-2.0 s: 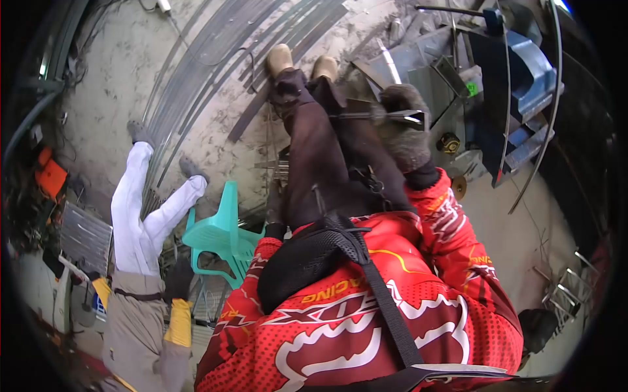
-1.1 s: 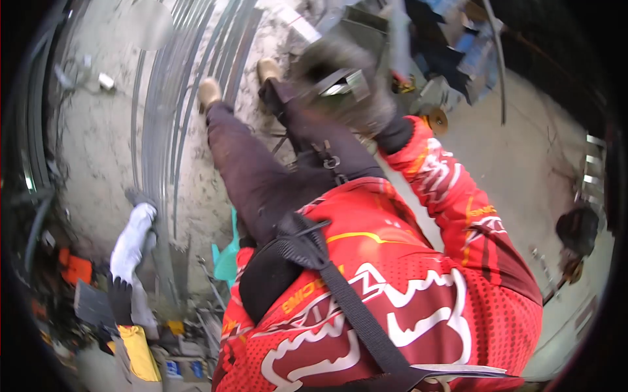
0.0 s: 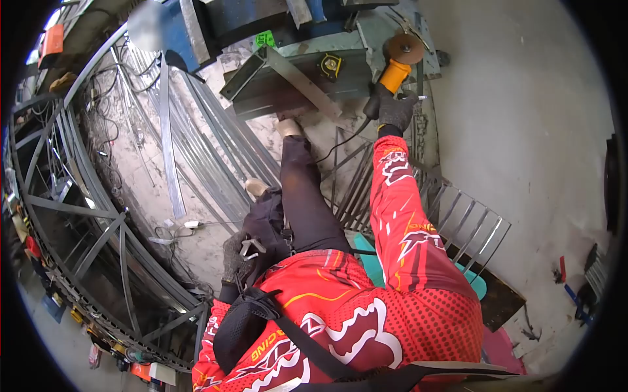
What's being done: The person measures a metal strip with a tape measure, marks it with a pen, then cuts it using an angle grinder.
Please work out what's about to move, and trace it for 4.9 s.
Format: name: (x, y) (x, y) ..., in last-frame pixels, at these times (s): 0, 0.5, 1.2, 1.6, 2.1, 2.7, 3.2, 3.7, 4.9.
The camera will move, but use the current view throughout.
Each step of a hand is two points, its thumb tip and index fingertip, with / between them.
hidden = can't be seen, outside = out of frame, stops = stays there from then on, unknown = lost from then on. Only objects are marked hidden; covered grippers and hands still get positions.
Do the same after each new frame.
bunch of short metal strips: (251, 249) (241, 250) (242, 227) (245, 186) (289, 179) (323, 190) (328, 209) stops
white marker pen: (416, 98) (382, 110) (313, 138) (232, 184) (256, 178) (335, 195) (320, 175) (328, 191) (324, 198)
orange angle grinder: (391, 80) (401, 54) (419, 49) stops
left hand: (256, 243)/(250, 242) (253, 241)/(248, 238) (240, 237)/(237, 239) (237, 224)/(235, 222) (283, 229)/(278, 227) (343, 240)/(324, 232) (308, 239)/(296, 234) (277, 241)/(278, 235) (304, 222)/(297, 213)
right hand: (378, 87)/(406, 93) (387, 55)/(413, 61) (311, 170)/(308, 159) (248, 208)/(239, 202) (275, 208)/(264, 206) (346, 230)/(332, 216) (324, 209)/(310, 205) (358, 189)/(334, 194) (341, 205)/(323, 206)

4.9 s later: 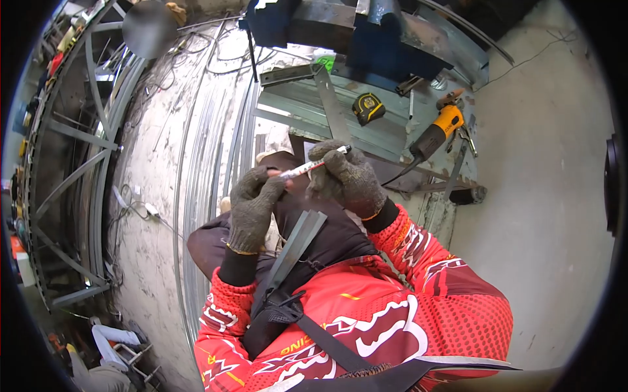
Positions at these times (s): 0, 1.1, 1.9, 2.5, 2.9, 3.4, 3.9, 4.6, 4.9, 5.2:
white marker pen: (314, 165) (344, 118) (352, 114) stops
long flat metal strip: hidden (146, 87) (185, 120) (198, 144) (195, 141) (186, 149) (190, 166) (204, 174) (209, 181) (200, 197)
left hand: (279, 178)/(278, 167) (125, 151)/(114, 142) (174, 260)/(164, 252) (187, 319)/(178, 311) (190, 317)/(186, 316) (186, 335)/(175, 330) (196, 339)/(186, 336) (207, 300)/(193, 300) (201, 286)/(192, 285) (201, 282)/(191, 282)
right hand: (333, 154)/(313, 155) (349, 128)/(337, 98) (202, 122)/(205, 124) (190, 132)/(191, 132) (180, 136)/(181, 132) (161, 170)/(165, 159) (172, 159)/(175, 160) (219, 103)/(219, 104) (274, 146)/(275, 140) (283, 187)/(279, 180)

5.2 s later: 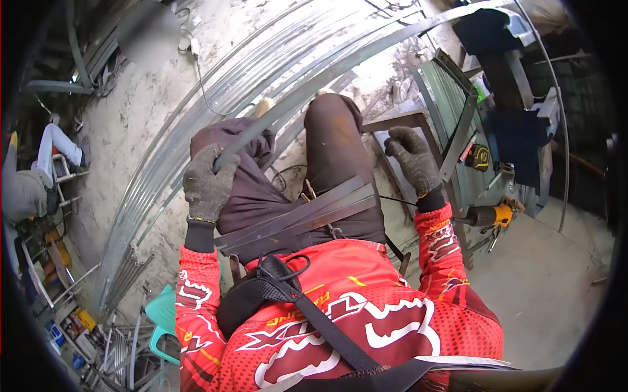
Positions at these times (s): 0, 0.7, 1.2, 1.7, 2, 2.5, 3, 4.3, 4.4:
orange angle grinder: (495, 216) (495, 216) (489, 206) (487, 210) (500, 226) (498, 198) (482, 183) (466, 180) (456, 176)
long flat metal strip: (319, 81) (334, 56) (318, 76) (294, 83) (305, 75) (341, 64) (334, 70) (309, 82) (309, 82)
left hand: (235, 159)/(220, 149) (242, 142)/(235, 128) (237, 147)/(227, 131) (240, 137)/(224, 113) (254, 123)/(243, 113) (272, 116)/(261, 109) (274, 122)/(257, 98) (451, 224)/(448, 172) (449, 221)/(448, 162)
right hand: (392, 145)/(390, 135) (494, 218)/(494, 218) (497, 191)/(500, 190) (495, 200)/(496, 200) (511, 228)/(502, 216) (500, 204)/(502, 183) (481, 195)/(488, 162) (493, 178)/(483, 156) (481, 160)/(470, 140)

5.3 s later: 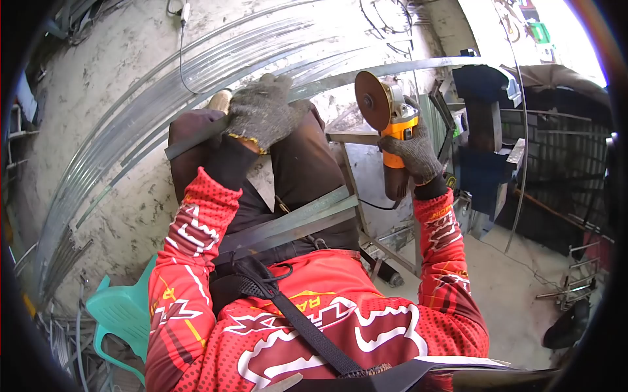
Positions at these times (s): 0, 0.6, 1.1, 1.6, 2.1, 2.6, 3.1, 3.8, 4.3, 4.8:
left hand: (305, 100)/(284, 84) (308, 100)/(289, 90) (310, 100)/(289, 87) (310, 99)/(290, 86) (314, 99)/(289, 90) stops

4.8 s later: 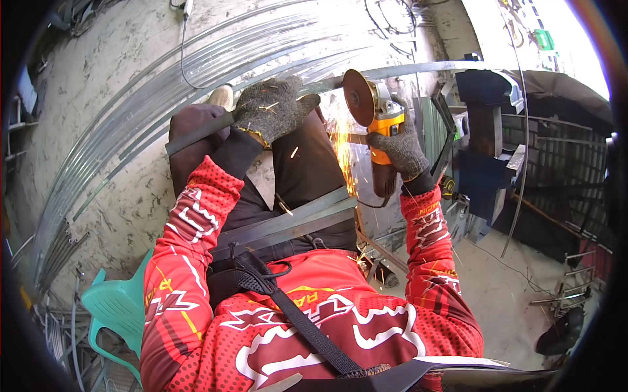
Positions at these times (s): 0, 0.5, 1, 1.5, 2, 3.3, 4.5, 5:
orange angle grinder: (385, 134) (384, 135) (384, 132) (385, 134) (384, 132) (385, 134) (459, 209) (446, 212)
short flat metal strip: hidden hidden hidden hidden hidden hidden (269, 110) (284, 109)
left hand: (317, 98)/(295, 87) (317, 98)/(294, 90) (316, 99)/(294, 92) (318, 100)/(294, 92) (317, 98)/(295, 92) (318, 102)/(298, 91) (313, 115)/(296, 100) (323, 110)/(314, 90)
right hand: (368, 138)/(386, 98) (369, 137)/(387, 97) (367, 134)/(387, 93) (370, 137)/(386, 98) (369, 135)/(386, 96) (369, 137)/(387, 98) (462, 215)/(462, 183) (450, 212)/(453, 191)

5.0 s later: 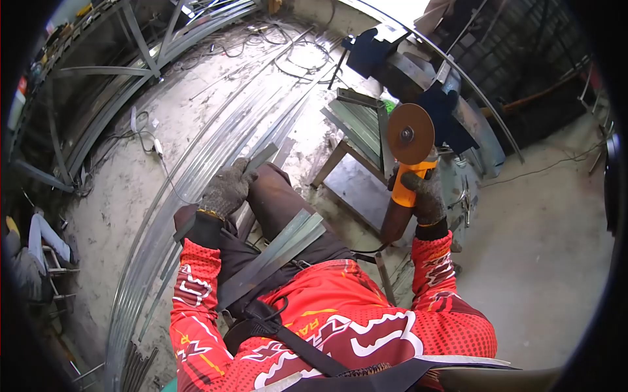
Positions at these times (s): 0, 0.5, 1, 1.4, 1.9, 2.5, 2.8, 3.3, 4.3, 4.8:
orange angle grinder: (408, 181) (378, 164) (340, 169) (338, 176) (348, 177) (342, 179) (343, 184) (362, 182) (355, 184) (341, 180)
short flat metal strip: (229, 189) (229, 176) (251, 183) (251, 177) (237, 177) (234, 187) (234, 159) (240, 222) (231, 215) (239, 207)
left hand: (253, 173)/(244, 164) (250, 157)/(253, 164) (262, 193)/(267, 184) (269, 165)/(263, 181) (263, 169)/(249, 164) (275, 177)/(261, 166) (256, 152)/(247, 148) (178, 235)/(193, 229) (247, 206)/(239, 203) (258, 190)/(250, 188)
right hand: (407, 178)/(404, 157) (362, 175)/(384, 136) (332, 178)/(350, 141) (336, 184)/(347, 151) (337, 189)/(352, 155) (333, 193)/(344, 156) (335, 196)/(346, 161) (351, 194)/(364, 159) (341, 194)/(358, 159) (331, 189)/(334, 152)

